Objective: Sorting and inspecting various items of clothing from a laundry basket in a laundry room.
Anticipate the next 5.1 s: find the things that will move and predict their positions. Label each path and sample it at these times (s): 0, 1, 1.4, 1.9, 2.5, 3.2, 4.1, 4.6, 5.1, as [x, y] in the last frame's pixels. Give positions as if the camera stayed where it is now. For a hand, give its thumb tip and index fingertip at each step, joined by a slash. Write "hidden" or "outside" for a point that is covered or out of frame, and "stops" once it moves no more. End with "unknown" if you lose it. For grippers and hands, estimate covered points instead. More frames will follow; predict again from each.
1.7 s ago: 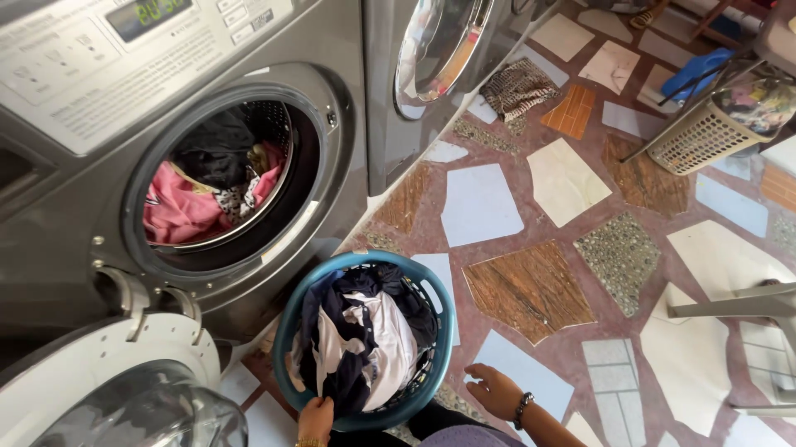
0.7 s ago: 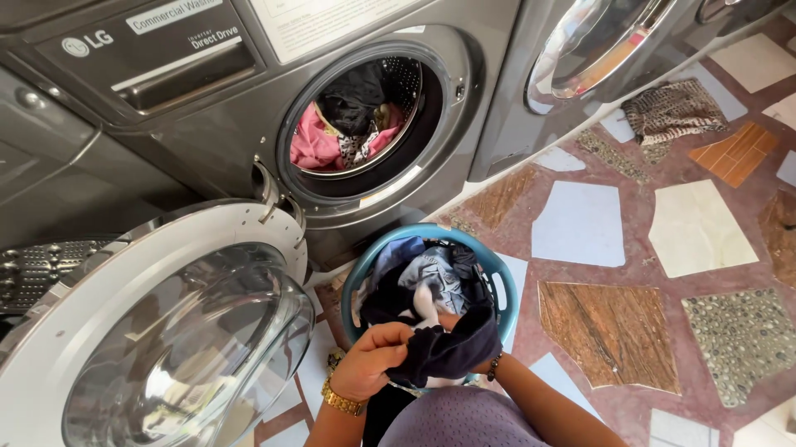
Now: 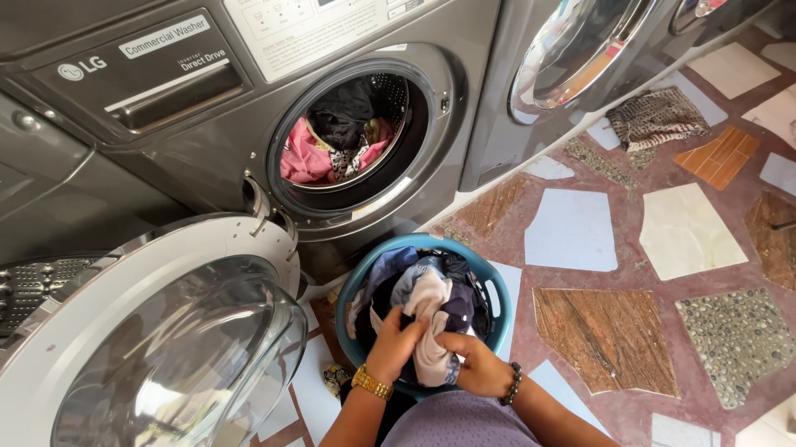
white and navy polo shirt: [432, 325] [433, 314] [456, 321] [452, 305] [449, 306] [444, 311] [430, 305] [452, 313] [447, 298]
left hand: [424, 318]/[425, 309] [383, 279]/[372, 270] [447, 303]/[439, 281] [419, 273]/[419, 273] [420, 270]/[430, 257] [408, 287]/[416, 275] [392, 269]/[396, 256] [453, 321]/[448, 299] [413, 253]/[425, 248]
right hand: [438, 370]/[427, 352] [493, 281]/[478, 275] [478, 300]/[468, 290] [512, 276]/[511, 267] [480, 297]/[494, 260] [495, 270]/[486, 268] [511, 270]/[504, 271] [484, 280]/[478, 281] [444, 336]/[445, 303]

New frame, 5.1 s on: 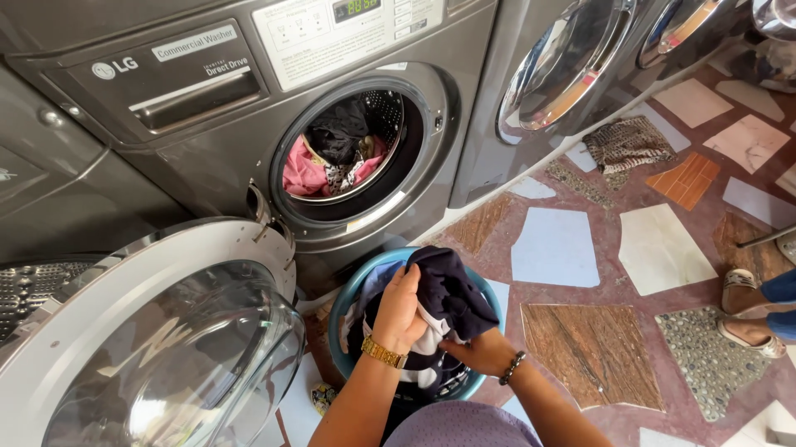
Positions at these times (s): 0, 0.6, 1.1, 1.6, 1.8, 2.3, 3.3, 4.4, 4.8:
white and navy polo shirt: [445, 308] [450, 312] [437, 305] [439, 303] [450, 292] [442, 315] [444, 306] [463, 323] [462, 337]
left hand: [413, 263]/[425, 259] [439, 346]/[403, 300] [393, 271]/[408, 260] [381, 271]/[380, 268] [416, 311]/[392, 290] [401, 283]/[412, 275] [398, 314]/[406, 299] [436, 319]/[430, 307] [454, 316]/[465, 323]
right hand: [443, 346]/[443, 313] [479, 295]/[464, 290] [487, 293]/[506, 262] [489, 280]/[480, 280] [501, 272]/[491, 268] [497, 301]/[510, 282] [501, 289]/[498, 285] [478, 291]/[472, 293] [486, 301]/[481, 303]

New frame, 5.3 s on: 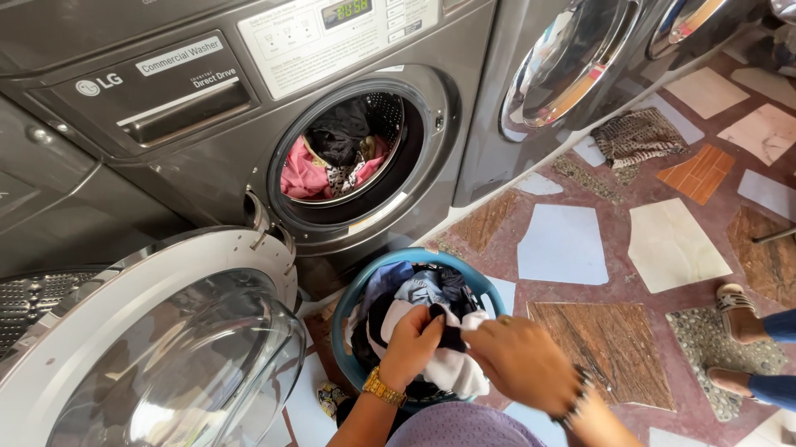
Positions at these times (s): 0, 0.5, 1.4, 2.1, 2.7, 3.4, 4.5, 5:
white and navy polo shirt: [448, 348] [455, 359] [434, 337] [462, 321] [418, 314] [440, 312] [439, 296] [454, 305]
left hand: [443, 320]/[443, 327] [450, 326]/[442, 337] [381, 293]/[373, 290] [446, 321]/[447, 314] [381, 266]/[398, 260] [436, 299]/[431, 284] [350, 275]/[348, 263] [441, 323]/[432, 296]
right hand: [473, 352]/[466, 339] [493, 405]/[482, 382] [495, 316]/[485, 306] [469, 292]/[463, 281] [469, 313]/[463, 311] [457, 283]/[451, 276] [541, 259]/[534, 256] [496, 282]/[490, 280]

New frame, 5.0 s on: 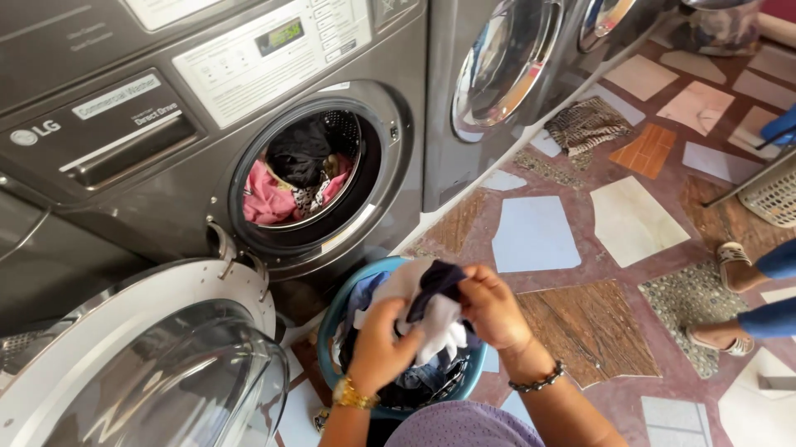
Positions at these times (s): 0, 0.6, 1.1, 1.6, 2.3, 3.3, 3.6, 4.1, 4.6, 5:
white and navy polo shirt: [429, 308] [402, 309] [386, 310] [413, 302] [427, 341] [419, 314] [426, 313] [457, 334] [427, 312] [428, 315]
left hand: [418, 328]/[406, 302] [383, 303]/[387, 289] [309, 325]/[304, 321] [293, 347]/[284, 345] [418, 320]/[412, 306] [344, 313]/[329, 301] [364, 309]/[347, 316] [437, 340]/[440, 321] [348, 296]/[338, 286] [337, 293]/[349, 297]
right hand: [467, 281]/[461, 279] [448, 345]/[441, 316] [510, 272]/[499, 269] [552, 252]/[544, 249] [455, 317]/[447, 299] [492, 273]/[478, 265] [480, 271]/[467, 265] [478, 292]/[466, 287] [519, 266]/[508, 261] [505, 273]/[495, 273]

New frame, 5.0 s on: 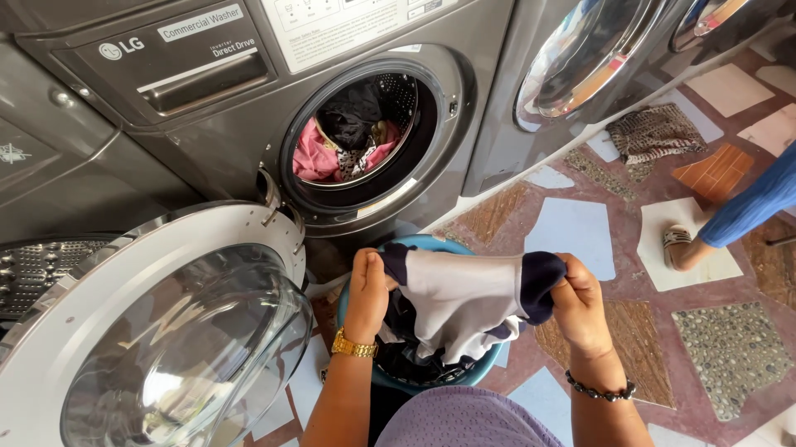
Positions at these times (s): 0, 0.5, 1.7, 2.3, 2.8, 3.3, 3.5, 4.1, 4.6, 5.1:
white and navy polo shirt: [463, 296] [470, 292] [441, 295] [451, 291] [447, 292] [444, 294] [448, 294] [447, 291] [464, 285] [428, 279]
left hand: [375, 255]/[385, 262] [386, 269]/[372, 244] [426, 254]/[436, 246] [370, 247]/[375, 231] [411, 249]/[431, 252] [387, 248]/[394, 243] [372, 245]/[383, 242] [385, 249]/[386, 244] [425, 261]/[413, 246] [406, 250]/[402, 230]
right hand: [552, 270]/[541, 268] [579, 262]/[570, 257] [470, 312]/[478, 288] [538, 268]/[521, 258] [493, 290]/[508, 265] [500, 283]/[486, 270] [509, 269]/[489, 267] [521, 252]/[508, 247] [514, 244]/[499, 240] [488, 290]/[492, 263]

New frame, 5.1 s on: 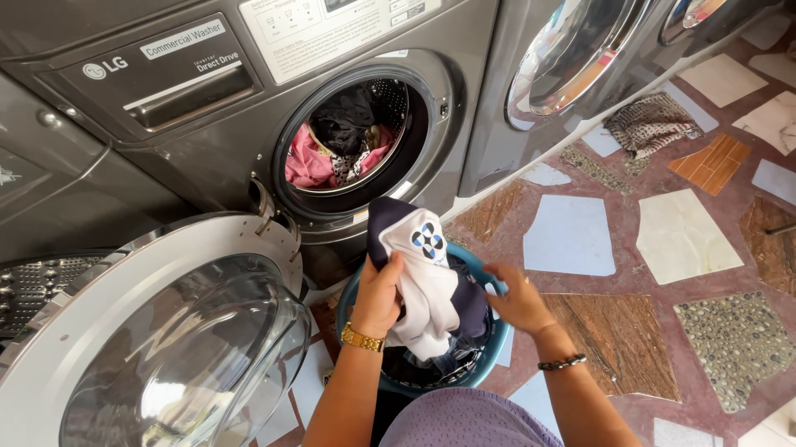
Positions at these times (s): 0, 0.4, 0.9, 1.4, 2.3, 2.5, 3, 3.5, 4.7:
white and navy polo shirt: [423, 283] [411, 279] [400, 271] [440, 313] [438, 306] [438, 306] [438, 303] [462, 304] [495, 313]
left hand: [399, 256]/[396, 236] [356, 254]/[344, 238] [340, 261]/[311, 235] [405, 276]/[408, 264] [407, 271]/[392, 285] [415, 283]/[405, 285] [425, 288]/[423, 281] [451, 298]/[443, 276] [468, 340]/[463, 277]
right hand: [485, 292]/[487, 265] [523, 272]/[532, 270] [535, 272]/[547, 261] [516, 329]/[523, 303] [527, 325]/[529, 310] [515, 317]/[517, 301] [479, 315]/[480, 286] [481, 299]/[476, 279] [520, 320]/[519, 296]

